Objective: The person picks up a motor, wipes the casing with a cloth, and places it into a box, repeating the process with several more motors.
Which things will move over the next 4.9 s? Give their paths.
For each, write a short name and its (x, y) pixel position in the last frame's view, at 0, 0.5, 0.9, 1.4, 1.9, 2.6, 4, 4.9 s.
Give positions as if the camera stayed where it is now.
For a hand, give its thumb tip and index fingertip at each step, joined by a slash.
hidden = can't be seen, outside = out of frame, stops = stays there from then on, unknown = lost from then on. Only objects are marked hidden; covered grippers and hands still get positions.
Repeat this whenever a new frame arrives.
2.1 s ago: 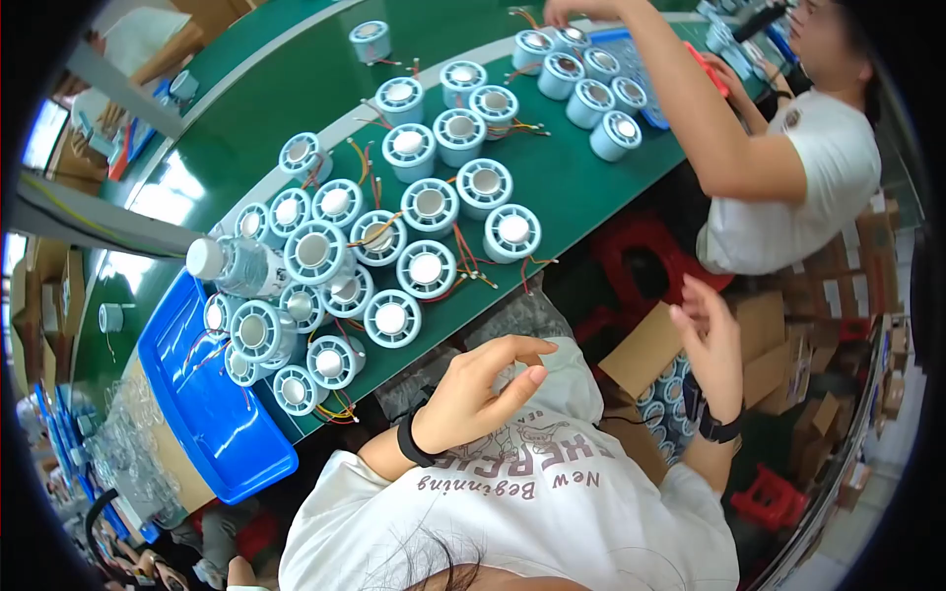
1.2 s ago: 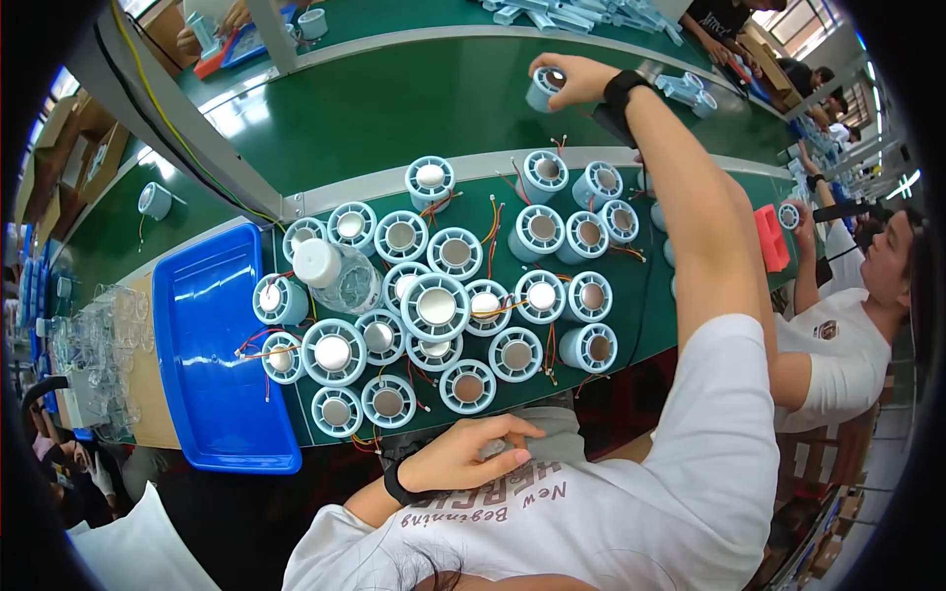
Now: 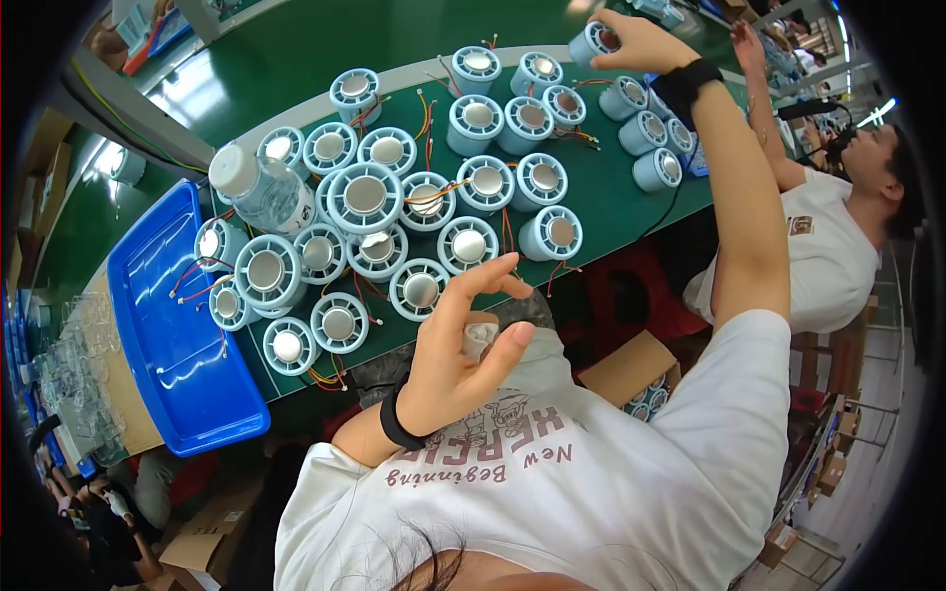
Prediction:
light blue motor: (594, 44) (620, 73) (620, 71) (617, 66) (617, 66) (617, 66) hidden hidden
light blue motor: (538, 74) (538, 74) (531, 74) (540, 190) (481, 347) (454, 414) (431, 430) (436, 439)
light blue motor: (563, 108) (563, 108) (563, 108) (563, 108) (562, 111) (532, 336) (512, 366) (518, 379)
light blue motor: (475, 69) (475, 69) (475, 69) (475, 69) (475, 69) (475, 69) (471, 75) (537, 64)
small white cloth: (479, 340) (484, 327) (488, 325) (470, 322) hidden hidden hidden hidden
left hand: (524, 334)/(510, 257) (522, 316)/(529, 280) (525, 318)/(534, 287) (512, 311)/(457, 227) (539, 400)/(526, 297) (472, 491)/(518, 385) (454, 505)/(493, 442) (459, 503)/(488, 458)
right hand: (600, 60)/(602, 29) (612, 72)/(625, 52) (530, 85)/(526, 56) (571, 223)/(531, 152) (564, 129)/(539, 96) (561, 382)/(493, 294) (493, 81)/(447, 60) (528, 94)/(475, 67)

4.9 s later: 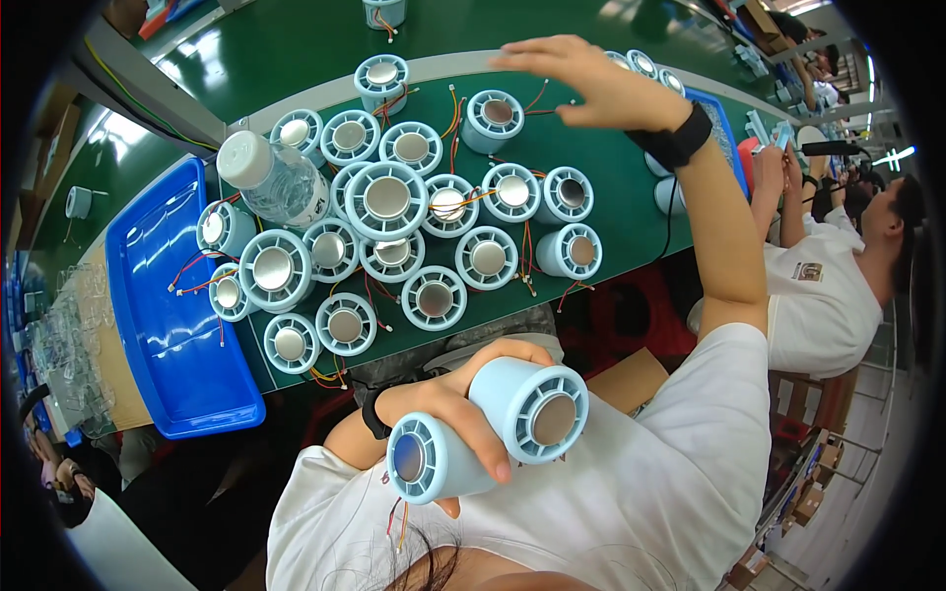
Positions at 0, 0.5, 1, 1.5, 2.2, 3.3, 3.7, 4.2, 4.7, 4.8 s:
light blue motor: (439, 457) (446, 455) (449, 459) (459, 452) (449, 440) (441, 447) (419, 446) (256, 443) (276, 368) (276, 365)
light blue motor: (529, 408) (535, 410) (538, 414) (545, 408) (538, 402) (534, 404) (481, 395) (392, 381) (413, 369) (413, 369)
light blue motor: (581, 71) (614, 73) stops
light blue motor: (492, 120) (615, 100) (620, 112) stops
light blue motor: (565, 195) (565, 195) (565, 195) (563, 193) (645, 148) stops
light blue motor: (571, 251) (571, 251) (571, 251) (563, 253) (650, 194) (681, 196) stops
left hand: (456, 521)/(492, 483) (443, 523)/(501, 480) (445, 527)/(502, 486) (457, 523)/(514, 477) (439, 516)/(506, 471) (445, 518)/(500, 473) (442, 507)/(470, 457) (324, 444)/(249, 404) (316, 359)/(245, 359) (313, 354)/(241, 356)
right hand: (566, 102)/(516, 66) (619, 112)/(604, 75) (592, 154)/(585, 103) (566, 228)/(558, 175) (646, 175)/(649, 131) (534, 223)/(498, 181) (505, 434)/(462, 354) (421, 380)/(404, 307) (431, 373)/(414, 326) (431, 374)/(414, 327)

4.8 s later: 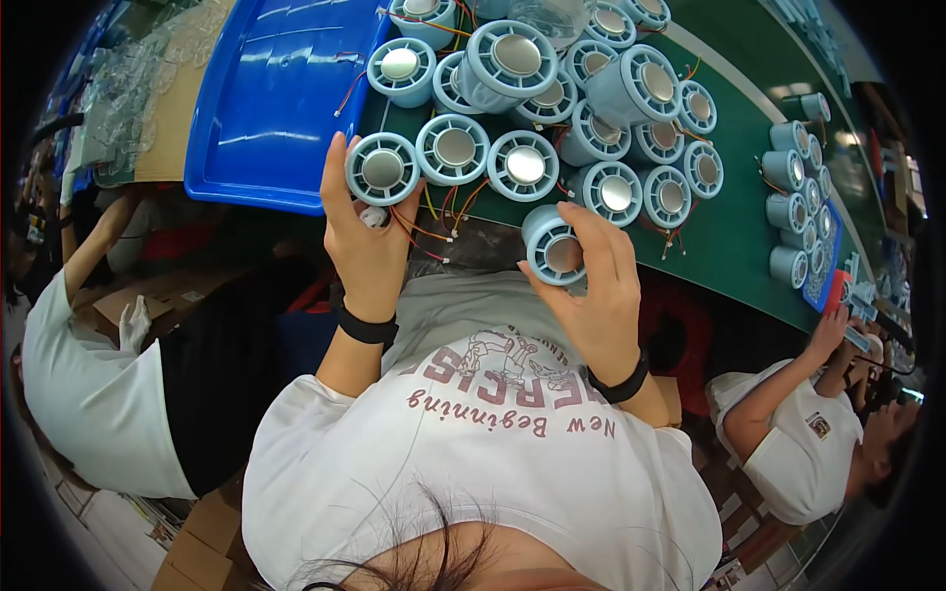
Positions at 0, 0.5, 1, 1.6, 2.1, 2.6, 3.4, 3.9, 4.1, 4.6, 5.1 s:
light blue motor: (557, 245) (791, 110) (695, 56) (688, 49) stops
light blue motor: hidden hidden outside outside outside (806, 247) (729, 257) (774, 239) (787, 255) stops
small white cloth: (372, 216) (374, 210) (352, 272) hidden hidden hidden (559, 301) (422, 367) (340, 467) (143, 448) (96, 534)
left hand: (422, 184)/(345, 139) (408, 188)/(322, 144) (356, 254)/(277, 232) (481, 316)/(499, 324) (519, 318)/(541, 327) (668, 272)/(723, 173) (628, 332)/(637, 249) (442, 356)/(497, 297) (418, 442)/(489, 379) (104, 394)/(117, 329) (150, 519)/(144, 483)
right hand: (535, 271)/(567, 210) (761, 119)/(790, 79) (665, 62)/(682, 31) (772, 39)/(775, 14) outside (768, 284)/(770, 154) (721, 299)/(742, 229) (764, 229)/(791, 242) (797, 269)/(812, 257) unknown

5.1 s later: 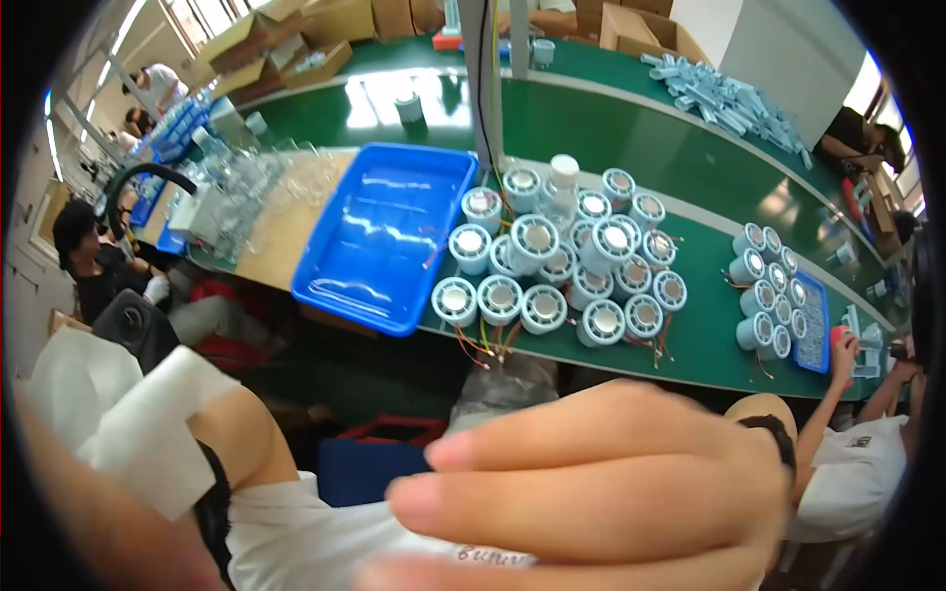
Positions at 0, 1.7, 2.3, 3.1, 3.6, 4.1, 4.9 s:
light blue motor: (647, 210) (647, 210) (647, 210) (663, 212) (675, 230) stops
light blue motor: (668, 290) (668, 290) (668, 290) (668, 290) (668, 290) (702, 314) (681, 353)
small white cloth: (133, 421) (111, 499) (426, 436) (549, 380) hidden hidden (628, 375)
left hand: (209, 453)/(230, 423) outside/(360, 548) (463, 293)/(485, 142) (572, 372)/(589, 322) (573, 400)/(613, 393) (629, 397)/(659, 384) (663, 410)/(664, 326)

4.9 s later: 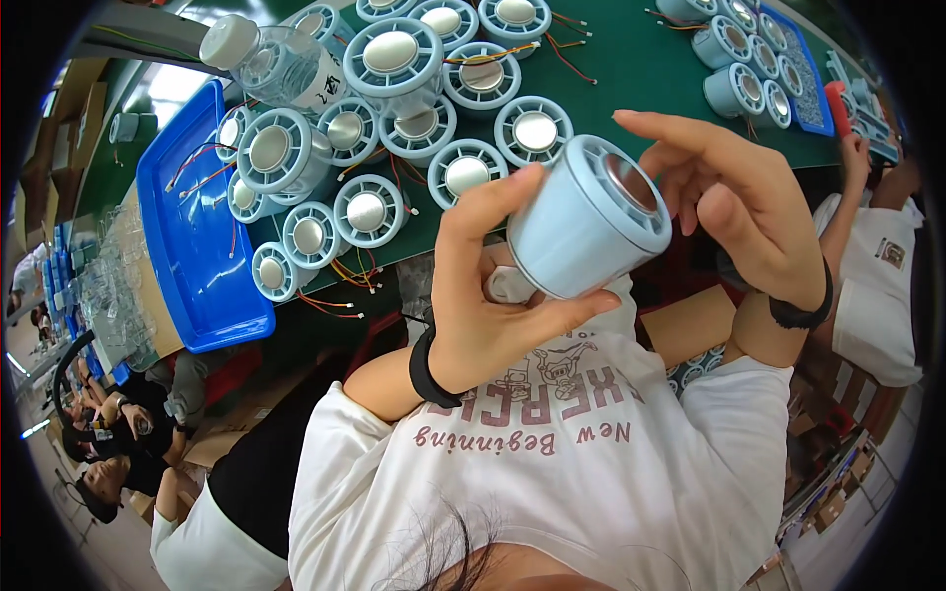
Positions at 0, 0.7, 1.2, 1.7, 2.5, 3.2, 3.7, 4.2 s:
light blue motor: (588, 217) (586, 229) outside outside stops
light blue motor: hidden hidden hidden outside outside (599, 211) (665, 13) outside
small white cloth: (507, 282) (498, 289) (488, 327) hidden hidden (518, 306) (538, 316) hidden
left hand: (605, 294)/(532, 167) (547, 274)/(467, 279) (507, 293)/(396, 373) (538, 307)/(575, 295) (539, 278)/(541, 215) (514, 252)/(574, 200) (561, 256)/(554, 169) (568, 288)/(588, 213)
right hand: (690, 226)/(638, 121) (662, 278)/(587, 138) outside outside outside (723, 267)/(647, 91) (668, 52)/(673, 5) outside

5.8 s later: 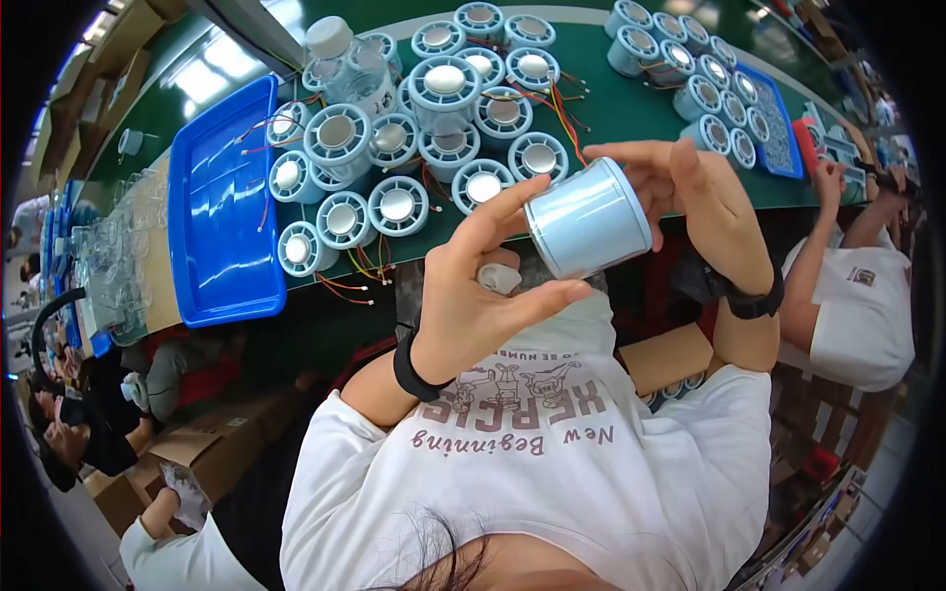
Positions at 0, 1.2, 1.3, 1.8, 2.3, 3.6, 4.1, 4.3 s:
light blue motor: (588, 219) (510, 235) (484, 241) (459, 266) (478, 233) (486, 235) stops
light blue motor: (538, 158) (538, 158) (538, 158) (538, 158) (623, 159) (671, 124) (665, 91) (665, 91)
small white cloth: (500, 276) (470, 321) (468, 324) hidden hidden (460, 286) stops
left hand: (582, 285)/(545, 186) (513, 314)/(500, 242) (497, 315)/(458, 228) (494, 294)/(454, 239) (506, 267)/(458, 214) (500, 270)/(443, 219) (502, 266)/(454, 216) (503, 267)/(455, 214)
right hand: (669, 172)/(600, 159) (579, 307)/(531, 227) (550, 304)/(502, 240) (554, 214)/(530, 154) (621, 182)/(623, 117) (686, 151)/(663, 103) (614, 150)/(580, 104) (535, 212)/(490, 175)

